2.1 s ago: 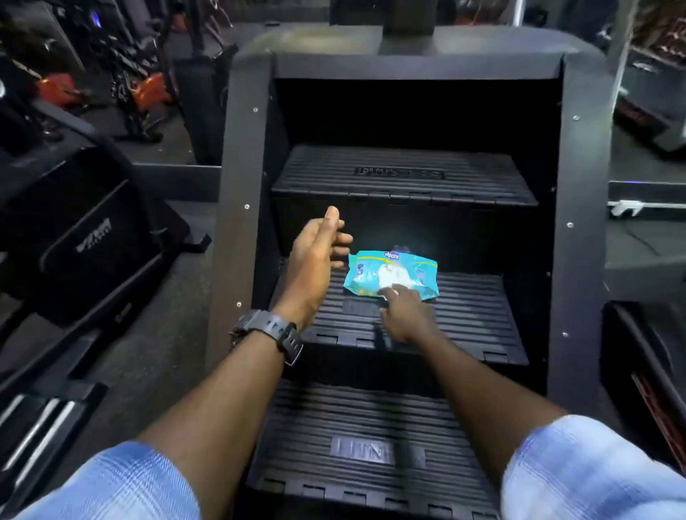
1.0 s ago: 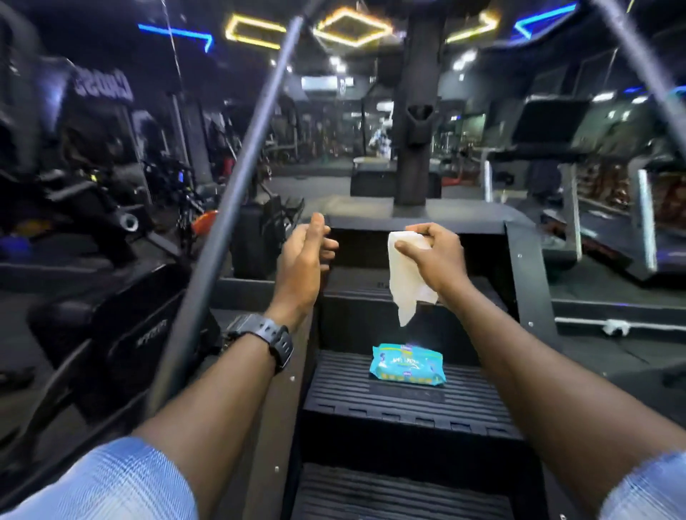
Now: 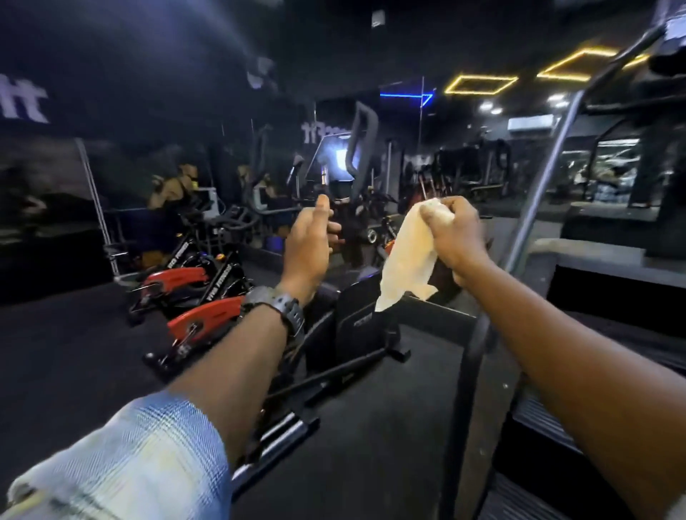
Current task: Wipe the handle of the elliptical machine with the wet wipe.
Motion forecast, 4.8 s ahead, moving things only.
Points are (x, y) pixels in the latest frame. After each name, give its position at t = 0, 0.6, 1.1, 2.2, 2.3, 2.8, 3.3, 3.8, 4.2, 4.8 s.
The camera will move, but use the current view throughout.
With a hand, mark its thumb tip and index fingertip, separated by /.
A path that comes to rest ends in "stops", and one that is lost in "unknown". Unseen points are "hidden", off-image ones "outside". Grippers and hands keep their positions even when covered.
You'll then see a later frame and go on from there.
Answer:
white wet wipe: (411, 255) (306, 235) (331, 208) (355, 164) (356, 166) (359, 162) (361, 157) (356, 168) (366, 134) (363, 144)
left hand: (324, 195)/(338, 217) (220, 184)/(236, 199) (258, 178)/(272, 189) (336, 158)/(344, 165) (339, 158)/(347, 163) (343, 162)/(349, 161) (350, 167)/(348, 157) (351, 166)/(347, 154) (352, 152)/(354, 148) (350, 149)/(354, 147)
right hand: (426, 202)/(432, 204) (310, 198)/(312, 199) (333, 184)/(340, 183) (355, 159)/(358, 162) (351, 170)/(354, 168) (358, 165)/(359, 153) (361, 157)/(364, 144) (355, 171)/(356, 159) (366, 138)/(368, 126) (363, 154)/(368, 137)

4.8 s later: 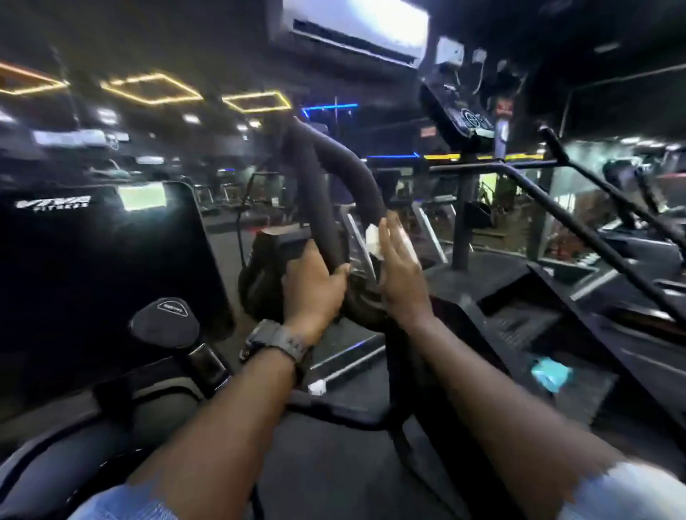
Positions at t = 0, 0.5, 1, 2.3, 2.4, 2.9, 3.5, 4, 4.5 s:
white wet wipe: (379, 240) (388, 228) (365, 212) (330, 132) (355, 148) (301, 128) (296, 139) (314, 165) (313, 192)
left hand: (349, 261)/(327, 249) (352, 263)/(324, 251) (348, 261)/(326, 252) (336, 228)/(320, 213) (337, 226)/(320, 216) (304, 175)/(312, 181) (258, 115)/(300, 142) (283, 111)/(304, 153) (292, 126)/(305, 141)
right hand: (393, 265)/(385, 220) (381, 257)/(378, 216) (387, 232)/(388, 184) (326, 145)/(327, 147) (352, 162)/(353, 167) (302, 139)/(303, 135) (296, 180)/(292, 170) (309, 226)/(298, 187) (303, 210)/(328, 174)

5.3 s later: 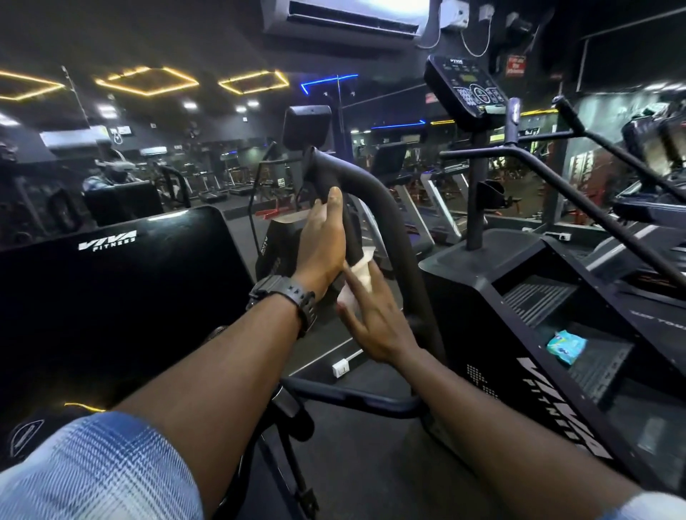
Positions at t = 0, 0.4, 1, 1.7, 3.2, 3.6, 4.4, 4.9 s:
white wet wipe: (358, 278) (355, 273) (367, 318) (409, 311) (430, 309) (438, 344) (439, 309) (413, 247)
left hand: (335, 186)/(340, 198) (343, 188)/(338, 197) (341, 232)/(358, 242) (360, 272)/(350, 264) (410, 323)/(405, 320) (402, 322)/(386, 315) (394, 331)/(404, 319) (365, 253)/(359, 230)
right hand: (340, 299)/(345, 259) (336, 278)/(353, 261) (371, 327)/(377, 303) (404, 346)/(415, 310) (424, 302)/(425, 307) (434, 345)/(438, 338) (434, 296)/(422, 299) (409, 227)/(401, 245)

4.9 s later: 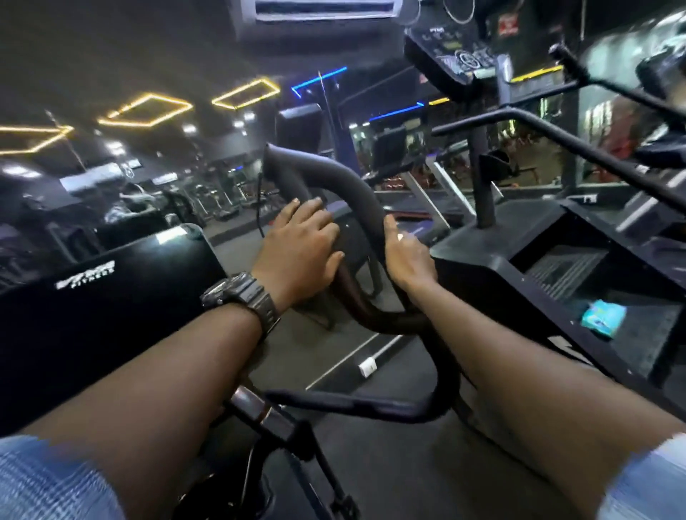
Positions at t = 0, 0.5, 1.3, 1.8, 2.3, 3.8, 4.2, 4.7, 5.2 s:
white wet wipe: (401, 237) hidden hidden hidden (314, 255) (418, 417) (386, 411) stops
left hand: (342, 253)/(334, 228) (317, 225)/(272, 166) (276, 202)/(281, 198) (262, 210)/(284, 205) (255, 206)/(299, 216) (410, 373)/(419, 384) (377, 432)/(385, 405) (360, 428)/(349, 389) (351, 438)/(337, 388)
right hand: (391, 216)/(390, 236) (269, 137)/(267, 146) (251, 168)/(245, 159) (283, 197)/(266, 192) (345, 291)/(314, 249) (420, 428)/(425, 391) (395, 426)/(393, 392) (394, 421)/(381, 390) (388, 418)/(393, 395)

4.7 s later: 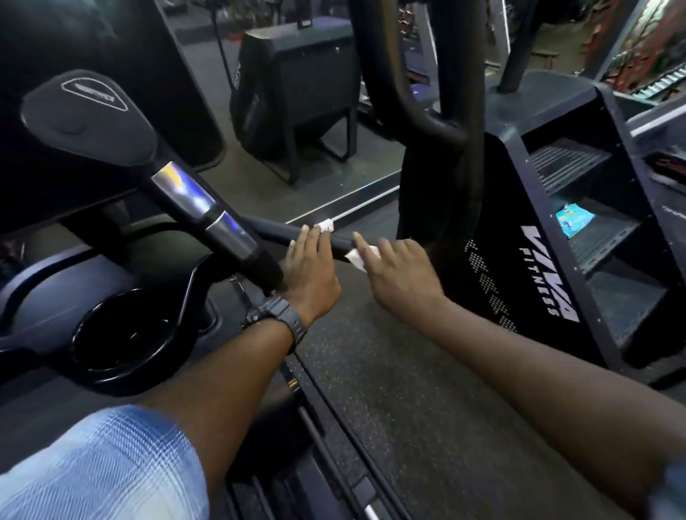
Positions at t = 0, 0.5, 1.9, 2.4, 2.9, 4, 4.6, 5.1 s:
white wet wipe: (361, 257) (362, 255) (299, 242) (335, 254) (373, 267) outside (455, 146) (461, 144)
left hand: (331, 268)/(325, 225) (318, 277)/(310, 222) (312, 264)/(279, 230) unknown
right hand: (373, 267)/(364, 233) (366, 263)/(376, 241) (306, 237)/(309, 231) (243, 218)/(249, 218) (380, 261)/(384, 242) outside/(453, 3) (443, 147)/(477, 86) (452, 186)/(427, 178)

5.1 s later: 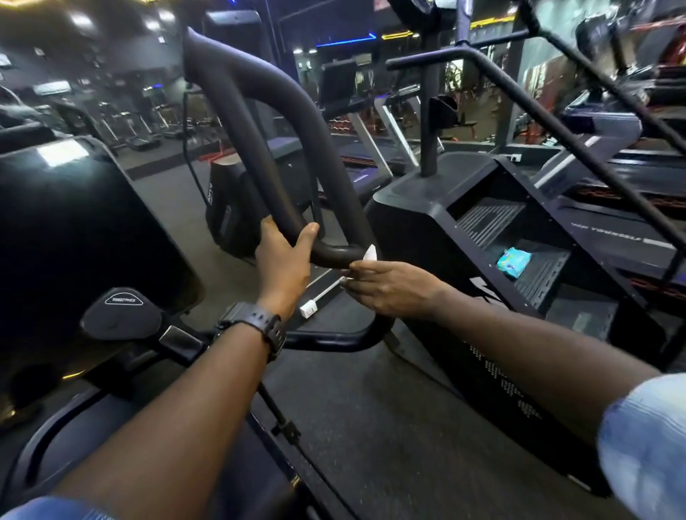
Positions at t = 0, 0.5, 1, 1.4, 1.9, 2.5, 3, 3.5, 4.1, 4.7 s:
white wet wipe: (369, 256) (371, 283) (380, 243) (303, 86) (286, 90) (297, 110) (329, 169) (302, 196) (279, 154) (255, 103)
left hand: (311, 221)/(293, 220) (318, 227)/(290, 215) (304, 208)/(273, 187) (308, 211)/(273, 190) (295, 194)/(266, 181) (292, 195)/(266, 180) (296, 198)/(270, 180) (295, 199)/(271, 178) (295, 196)/(272, 174) (281, 189)/(265, 157)
right hand: (368, 287)/(354, 281) (378, 319)/(378, 311) (396, 255)/(380, 224) (304, 81)/(293, 77) (300, 106)/(282, 55) (302, 147)/(308, 141) (332, 209)/(313, 195) (297, 198)/(286, 209) (277, 150)/(265, 170) (253, 109)/(245, 124)

